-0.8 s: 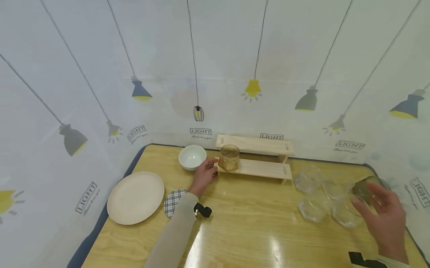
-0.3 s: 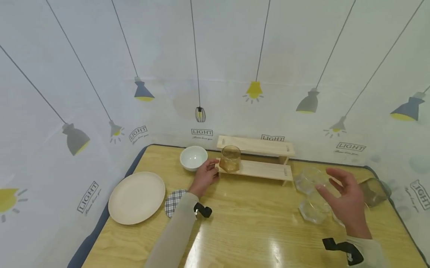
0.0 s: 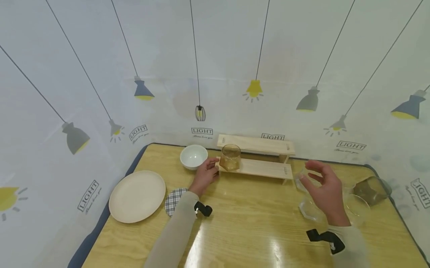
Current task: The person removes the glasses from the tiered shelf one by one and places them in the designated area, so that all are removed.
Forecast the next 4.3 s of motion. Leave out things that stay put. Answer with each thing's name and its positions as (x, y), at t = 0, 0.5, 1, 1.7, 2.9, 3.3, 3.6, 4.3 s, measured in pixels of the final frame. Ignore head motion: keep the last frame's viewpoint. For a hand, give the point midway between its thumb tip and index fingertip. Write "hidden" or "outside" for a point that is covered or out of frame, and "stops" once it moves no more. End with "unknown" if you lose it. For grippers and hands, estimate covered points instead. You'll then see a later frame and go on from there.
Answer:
amber drinking glass: (230, 157) (230, 157) (231, 157) (232, 158) (275, 183) (303, 190) (329, 194) (376, 196)
right hand: (300, 167) (261, 162) (236, 154) (231, 155) (273, 179) (301, 185) (326, 188) (376, 189)

